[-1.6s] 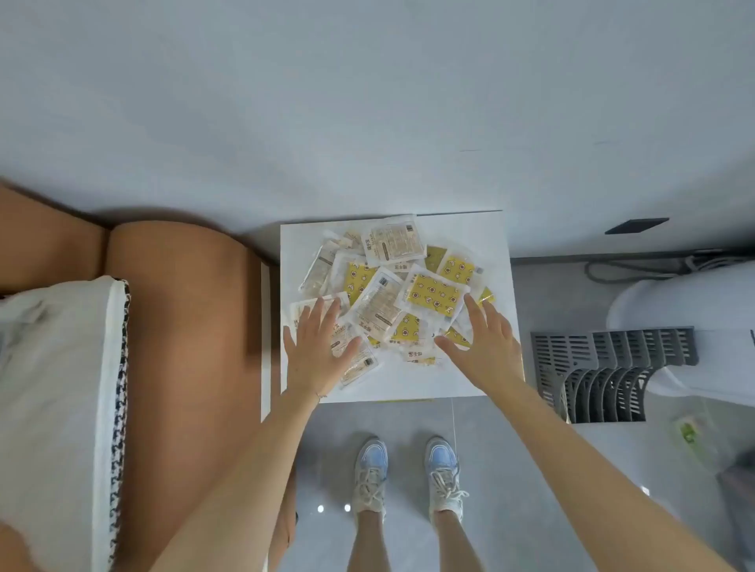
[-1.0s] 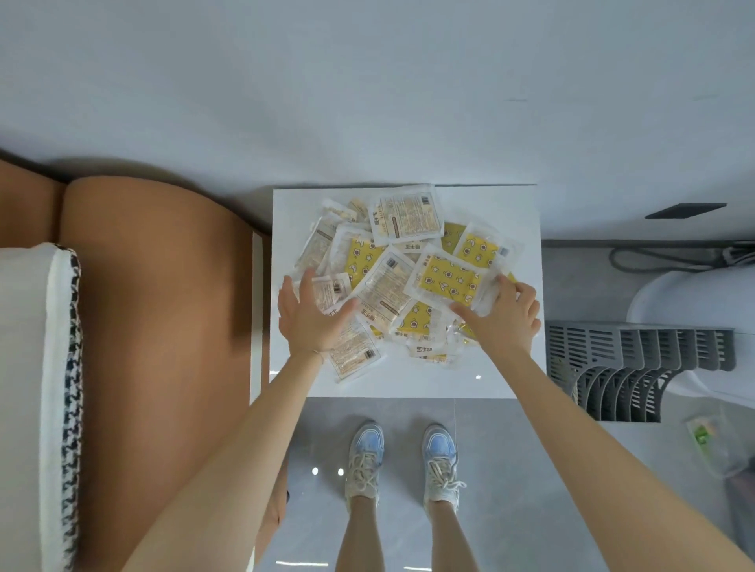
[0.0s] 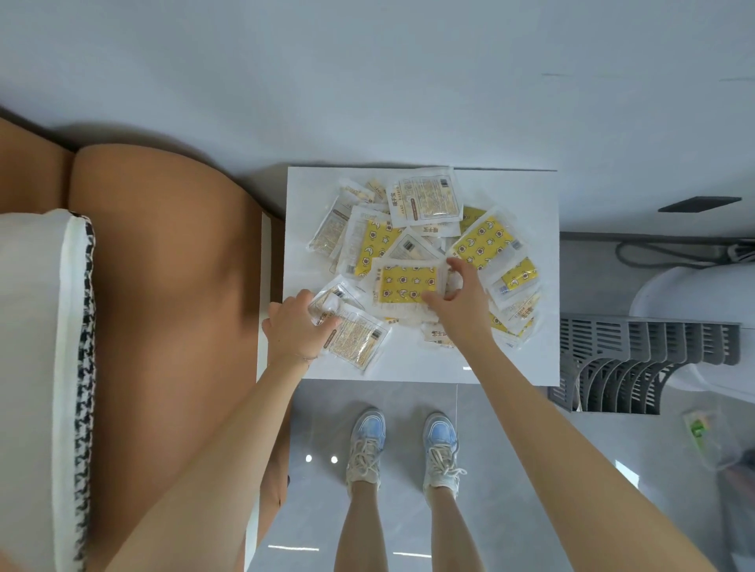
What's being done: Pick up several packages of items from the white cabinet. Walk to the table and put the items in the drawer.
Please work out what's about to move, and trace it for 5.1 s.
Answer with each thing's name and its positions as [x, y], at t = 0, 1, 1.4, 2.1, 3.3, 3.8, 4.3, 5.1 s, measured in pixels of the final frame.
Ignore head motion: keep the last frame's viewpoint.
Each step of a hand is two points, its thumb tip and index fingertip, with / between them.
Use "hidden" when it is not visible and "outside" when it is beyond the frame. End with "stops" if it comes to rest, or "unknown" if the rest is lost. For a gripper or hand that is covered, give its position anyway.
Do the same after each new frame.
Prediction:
bunch of clear packets with beige printed backs: [344, 323] [339, 319] [355, 317] [363, 381] outside outside outside outside
bunch of yellow patterned packets: [408, 284] [391, 294] [441, 308] [474, 380] outside outside outside outside
left hand: [336, 314]/[315, 313] [320, 318]/[308, 316] [335, 321]/[333, 305] [351, 395]/[339, 366] outside outside outside outside
right hand: [423, 290]/[447, 258] [410, 282]/[410, 279] [470, 315]/[466, 304] [496, 406]/[507, 379] outside outside outside outside

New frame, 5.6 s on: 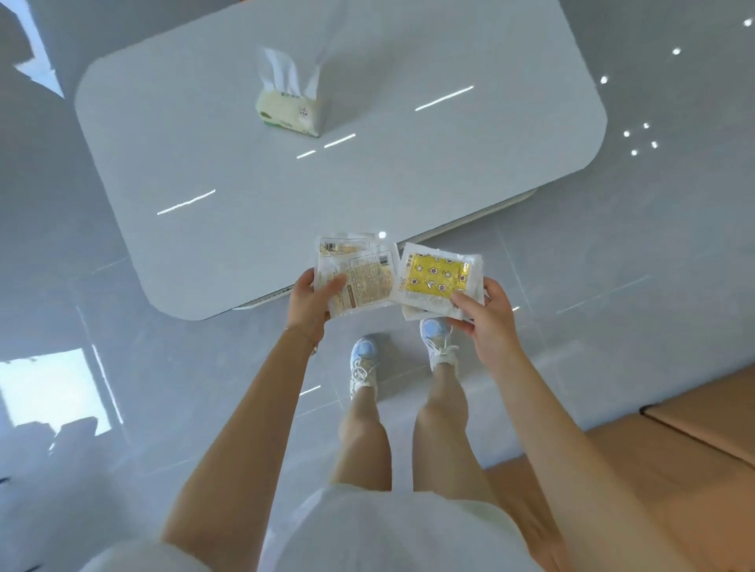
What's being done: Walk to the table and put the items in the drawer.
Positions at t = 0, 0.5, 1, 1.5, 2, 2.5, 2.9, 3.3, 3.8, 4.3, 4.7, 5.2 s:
bunch of clear packets with beige printed backs: [357, 274] [347, 232] [345, 227] [344, 229] [344, 229] [344, 229] [344, 229] [344, 229] [344, 229] [346, 231] [356, 277] [347, 293]
bunch of yellow patterned packets: [438, 278] [406, 208] [394, 195] [394, 199] [394, 199] [394, 199] [394, 199] [394, 199] [394, 199] [392, 201] [411, 243] [393, 266]
white drawer with gray wood bottom: [436, 231] hidden hidden hidden [393, 250] [398, 256] [406, 277] stops
left hand: [344, 277]/[339, 272] [341, 234]/[337, 235] [334, 226]/[324, 231] [354, 250]/[329, 236] [368, 287]/[340, 267] [368, 291]/[340, 271] [372, 299]/[347, 278] [366, 299]/[341, 277] [348, 244]/[318, 228] [348, 238]/[316, 229] [352, 285]/[344, 280] [343, 294]/[337, 299]
right hand: [451, 294]/[462, 278] [418, 215]/[424, 204] [408, 201]/[411, 195] [415, 248]/[418, 234] [384, 268]/[380, 249] [393, 299]/[390, 278] [409, 343]/[406, 317] [404, 354]/[411, 338] [401, 210]/[408, 196] [390, 214]/[411, 181] [415, 252]/[418, 238] [394, 272]/[399, 267]

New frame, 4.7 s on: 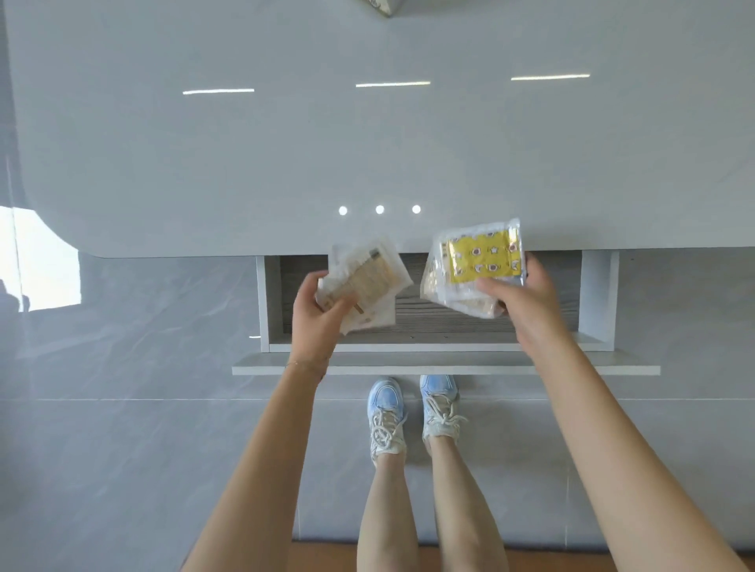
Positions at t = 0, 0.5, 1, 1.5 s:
bunch of clear packets with beige printed backs: [363, 284] [345, 289] [339, 296] [272, 409]
bunch of yellow patterned packets: [475, 263] [426, 277] [412, 293] [396, 394]
left hand: [351, 297]/[341, 284] [337, 291]/[327, 292] [323, 295]/[305, 278] [307, 465]/[245, 387]
right hand: [476, 282]/[491, 260] [423, 287]/[434, 282] [421, 302]/[446, 284] [397, 450]/[445, 338]

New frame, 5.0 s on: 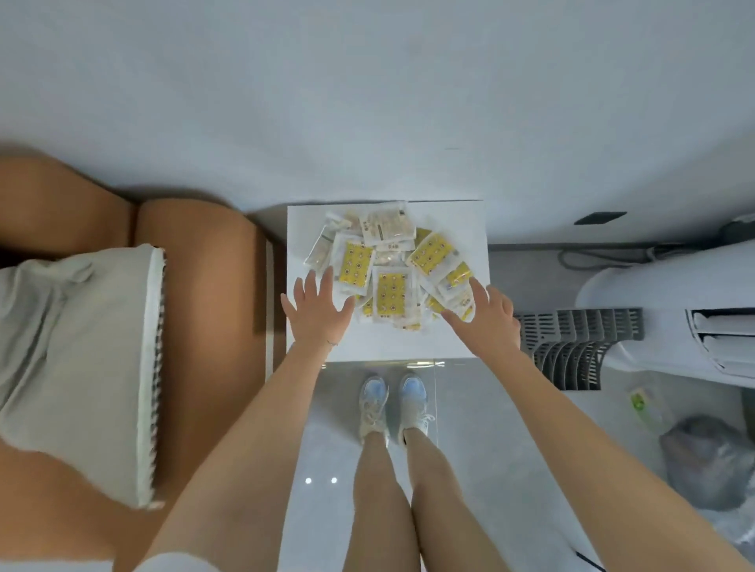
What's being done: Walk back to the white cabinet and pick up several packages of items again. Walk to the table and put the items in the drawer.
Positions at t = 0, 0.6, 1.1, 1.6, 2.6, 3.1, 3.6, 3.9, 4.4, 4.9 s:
bunch of yellow patterned packets: [354, 264] [352, 264] [347, 267] [342, 283] outside outside outside outside outside outside
bunch of yellow patterned packets: [434, 256] [436, 256] [448, 247] [471, 276] [208, 541] outside outside outside outside outside
left hand: [350, 294]/[328, 266] [359, 275]/[322, 260] [339, 279]/[329, 266] [346, 293]/[334, 284] outside outside outside outside outside outside
right hand: [446, 309]/[475, 277] [425, 268]/[470, 258] [454, 263]/[463, 254] [474, 284]/[479, 277] [229, 542]/[208, 500] outside outside outside outside outside

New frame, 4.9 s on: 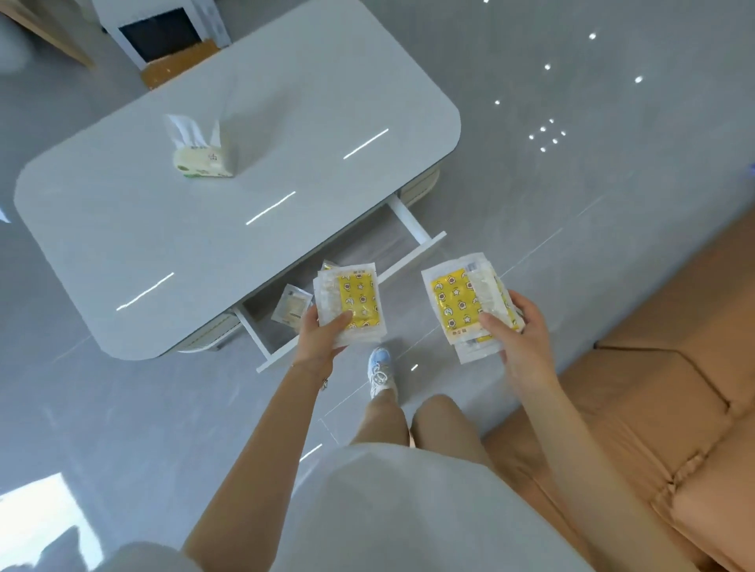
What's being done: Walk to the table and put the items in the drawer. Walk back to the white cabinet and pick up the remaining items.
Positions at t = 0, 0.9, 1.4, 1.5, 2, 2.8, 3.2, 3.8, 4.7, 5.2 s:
bunch of yellow patterned packets: [352, 303] [307, 288] [309, 291] [307, 287] [295, 272] hidden hidden hidden hidden hidden
bunch of yellow patterned packets: [468, 304] [362, 252] [351, 261] [350, 262] [332, 245] hidden hidden hidden hidden hidden
left hand: [352, 314]/[340, 299] [308, 293]/[303, 291] [300, 293]/[288, 291] [294, 289]/[280, 286] [304, 269]/[267, 259] outside outside outside outside outside
right hand: [477, 316]/[500, 290] [370, 256]/[372, 247] [362, 260]/[364, 258] [358, 260]/[365, 249] [331, 258]/[318, 223] [167, 550]/[110, 524] outside outside outside outside

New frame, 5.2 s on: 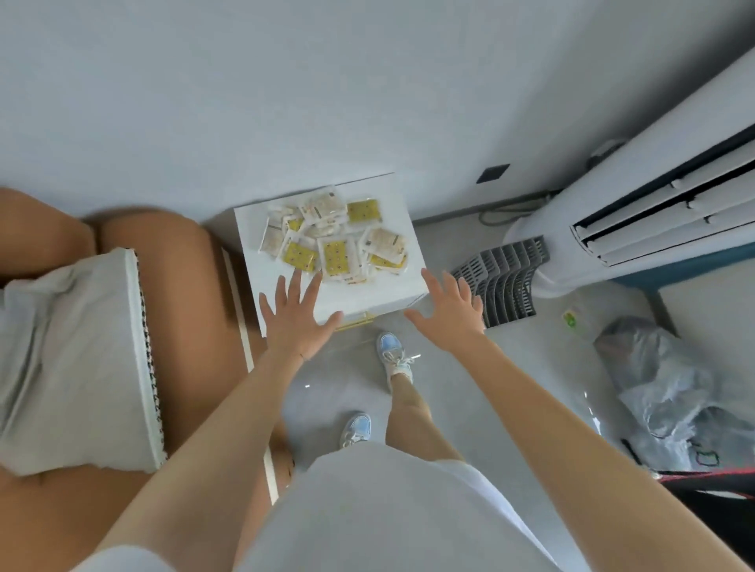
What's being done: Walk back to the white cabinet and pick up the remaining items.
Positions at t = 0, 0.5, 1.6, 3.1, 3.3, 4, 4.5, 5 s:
bunch of clear and yellow packets: [271, 238] [271, 238] [275, 234] [260, 243] [262, 245] [255, 251] [281, 249] [275, 266]
bunch of yellow patterned packets: [363, 212] [363, 212] [361, 211] [327, 257] [324, 260] [341, 248] [362, 246] [339, 244]
left hand: [339, 310]/[316, 271] [341, 253]/[315, 233] [285, 239]/[279, 249] [273, 254]/[255, 245] [270, 256]/[256, 248] [261, 261]/[245, 257] [278, 256]/[267, 252] [276, 274]/[270, 275]
right hand: [408, 307]/[427, 268] [403, 252]/[418, 225] [376, 215]/[377, 210] [349, 259]/[346, 252] [345, 258]/[341, 252] [357, 250]/[354, 245] [376, 243]/[378, 237] [350, 230]/[338, 228]

